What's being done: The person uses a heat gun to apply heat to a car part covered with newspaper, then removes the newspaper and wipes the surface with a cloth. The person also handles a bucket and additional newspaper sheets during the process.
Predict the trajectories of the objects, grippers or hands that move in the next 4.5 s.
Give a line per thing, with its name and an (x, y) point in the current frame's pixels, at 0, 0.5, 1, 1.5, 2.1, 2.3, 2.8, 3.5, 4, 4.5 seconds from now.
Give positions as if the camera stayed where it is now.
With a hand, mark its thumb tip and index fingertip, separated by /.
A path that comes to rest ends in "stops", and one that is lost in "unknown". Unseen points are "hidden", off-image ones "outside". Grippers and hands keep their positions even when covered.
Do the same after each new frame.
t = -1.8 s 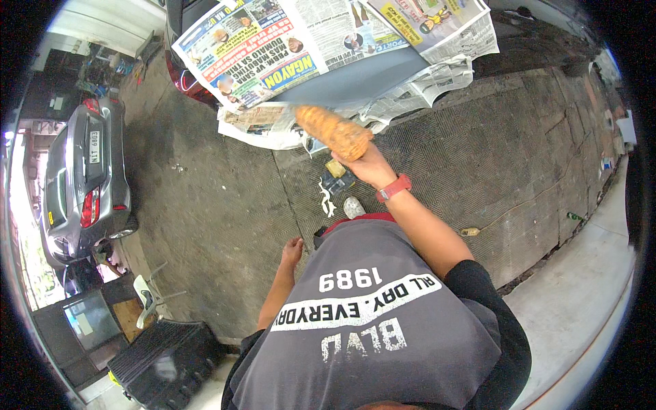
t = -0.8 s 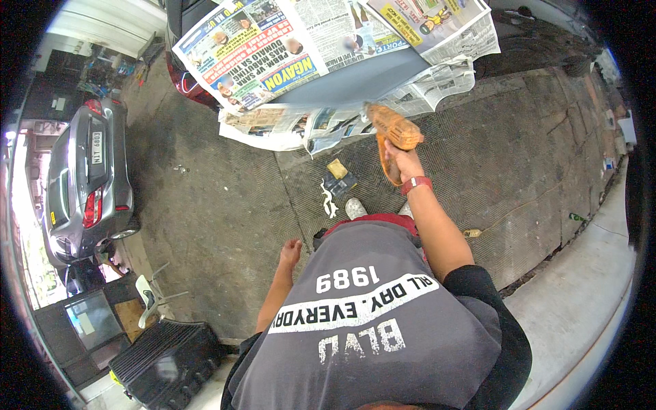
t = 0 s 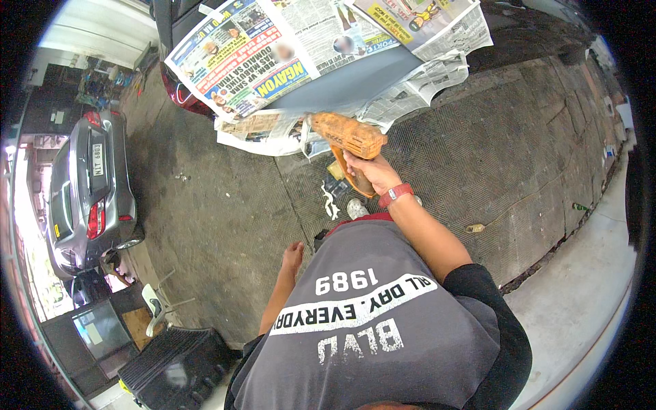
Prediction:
orange heat gun: (348, 136) (434, 110) (391, 109) (390, 98) (434, 108) (392, 122) (403, 124) (371, 137) (427, 104) (337, 129)
right hand: (346, 154)/(346, 152) (419, 116)/(417, 119) (376, 128)/(378, 123) (377, 113)/(376, 113) (421, 113)/(420, 118) (379, 136)/(381, 135) (389, 132)/(392, 134) (370, 152)/(374, 142) (406, 119)/(412, 114) (332, 149)/(333, 142)

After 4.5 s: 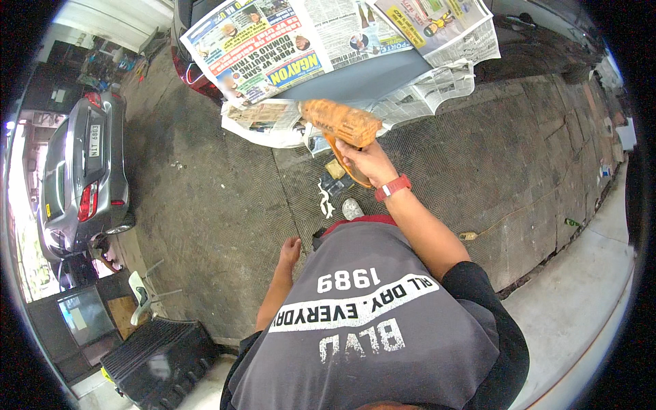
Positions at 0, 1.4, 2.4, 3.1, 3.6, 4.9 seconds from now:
orange heat gun: (343, 123) (441, 142) hidden hidden hidden hidden
yellow extension cord with socket: (468, 236) (468, 236) (468, 236) (468, 236) (484, 221) (627, 192)
left hand: (298, 240)/(296, 240) (427, 173)/(418, 164) unknown
right hand: (337, 143)/(338, 136) (434, 164)/(435, 153) (545, 201)/(532, 183) (513, 272)/(506, 268) (531, 253)/(532, 250) unknown

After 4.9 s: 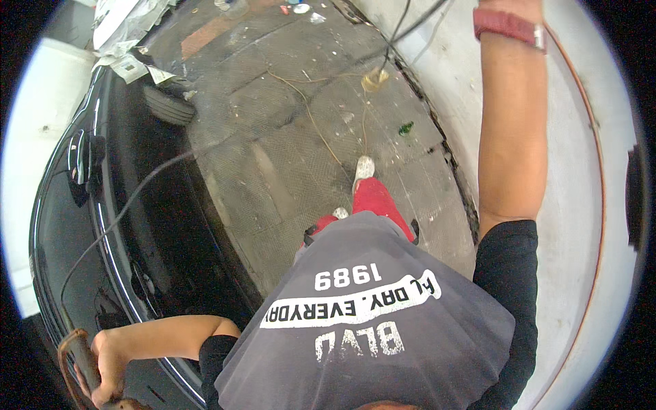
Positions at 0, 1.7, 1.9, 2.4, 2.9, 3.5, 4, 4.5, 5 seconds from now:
orange heat gun: (82, 371) (314, 1) (331, 23) (329, 17) (328, 18) (328, 18) hidden hidden hidden
large taped newspaper sheets: (123, 29) (123, 29) (123, 29) (123, 29) (123, 29) (123, 29) (123, 29) (108, 39) (108, 39)
left hand: (97, 402)/(81, 377) outside/(317, 7) (330, 17)/(331, 26) (339, 15)/(343, 26) (324, 20)/(325, 32) (220, 54)/(222, 64) (134, 76)/(135, 84) (125, 87)/(120, 97) (138, 59)/(136, 64)

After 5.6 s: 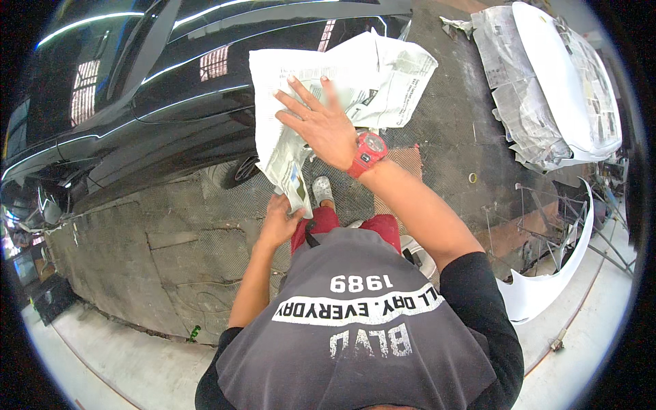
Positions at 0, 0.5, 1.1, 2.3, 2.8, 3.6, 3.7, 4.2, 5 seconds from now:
large taped newspaper sheets: (333, 102) (338, 96) (372, 131) (446, 177) (455, 229) (430, 247) (428, 246) (428, 233) (433, 236)
small newspaper sheet with blue picture: (288, 165) (288, 165) (288, 165) (288, 165) (292, 161) (327, 162) (321, 170) (402, 223) (414, 232)
newspaper sheet with green picture: (365, 129) (365, 129) (365, 129) (365, 129) (365, 129) (365, 129) (365, 129) (365, 129) (381, 101)
left hand: (303, 212)/(298, 199) (323, 222)/(318, 208) (390, 223)/(383, 207) (351, 194)/(342, 185) (296, 152)/(283, 153) (340, 187)/(337, 186) (333, 195)/(330, 194) (424, 248)/(422, 239) (360, 131)/(340, 128)
right hand: (307, 127)/(281, 115) (343, 116)/(331, 112) (443, 175)/(442, 174) (500, 215)/(505, 211) (497, 245)/(502, 241) (465, 253)/(465, 247) (465, 254)/(466, 249) (441, 246)/(437, 247) (442, 256)/(442, 255)

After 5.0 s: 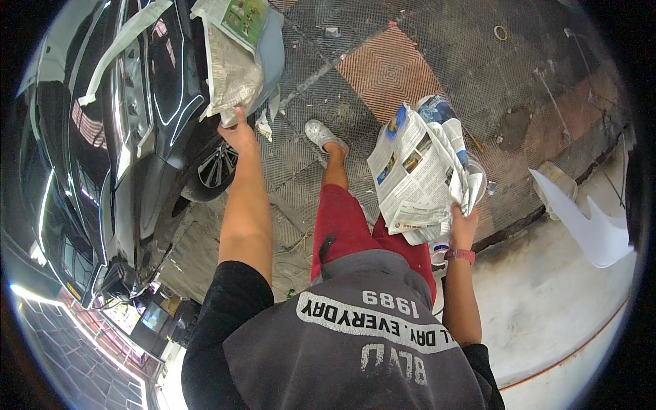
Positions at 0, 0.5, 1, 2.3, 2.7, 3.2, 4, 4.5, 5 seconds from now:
large taped newspaper sheets: (439, 169) (441, 145) (391, 19) outside outside outside outside outside hidden
small newspaper sheet with blue picture: (410, 169) (421, 128) outside outside hidden outside outside hidden hidden
newspaper sheet with green picture: (234, 56) (233, 45) (245, 9) outside outside outside outside outside hidden
narrow newspaper strip with tape: (125, 43) (125, 43) (125, 43) (125, 43) (125, 43) (125, 43) (135, 56) (126, 74) hidden
left hand: (241, 106)/(227, 116) (266, 97)/(259, 103) (345, 30)/(338, 30) (218, 36)/(225, 37) outside outside (116, 86)/(127, 81) (120, 115)/(121, 107) unknown
right hand: (454, 204)/(459, 197) (466, 171)/(470, 163) (412, 31)/(423, 19) outside outside outside outside outside unknown

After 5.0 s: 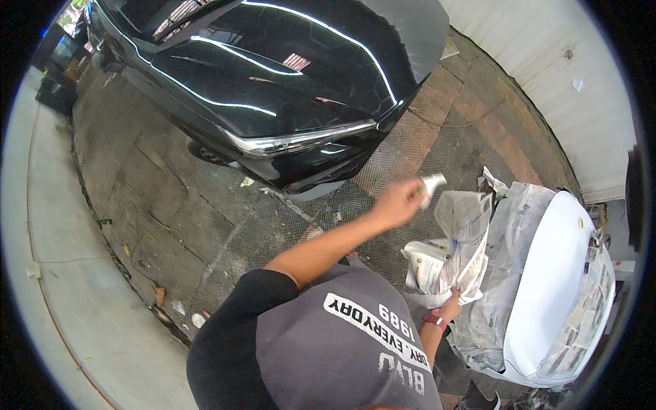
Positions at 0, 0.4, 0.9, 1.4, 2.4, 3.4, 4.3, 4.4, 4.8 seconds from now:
large taped newspaper sheets: (446, 264) (454, 238) (445, 234) (474, 254) (523, 168) (545, 153) hidden hidden hidden
small newspaper sheet with blue picture: (425, 262) (428, 231) (421, 225) (465, 239) (511, 161) hidden hidden hidden hidden
newspaper sheet with green picture: (463, 217) (457, 159) (438, 157) (495, 201) (513, 138) hidden hidden hidden hidden
narrow newspaper strip with tape: (432, 189) (434, 307) (436, 301) (470, 265) hidden hidden hidden hidden hidden
left hand: (425, 195)/(424, 187) (450, 298)/(453, 279) (452, 301)/(451, 288) (456, 257)/(455, 252) (534, 192)/(528, 189) (467, 189)/(457, 197) (451, 263)/(447, 264) (443, 279)/(439, 280) (434, 300)/(435, 300)
right hand: (452, 286)/(454, 285) (452, 282)/(459, 276) (451, 287)/(457, 281) (471, 269)/(475, 269) (533, 188)/(533, 188) (547, 153)/(544, 158) (485, 157)/(482, 150) (480, 160)/(477, 153) (434, 167)/(429, 161)

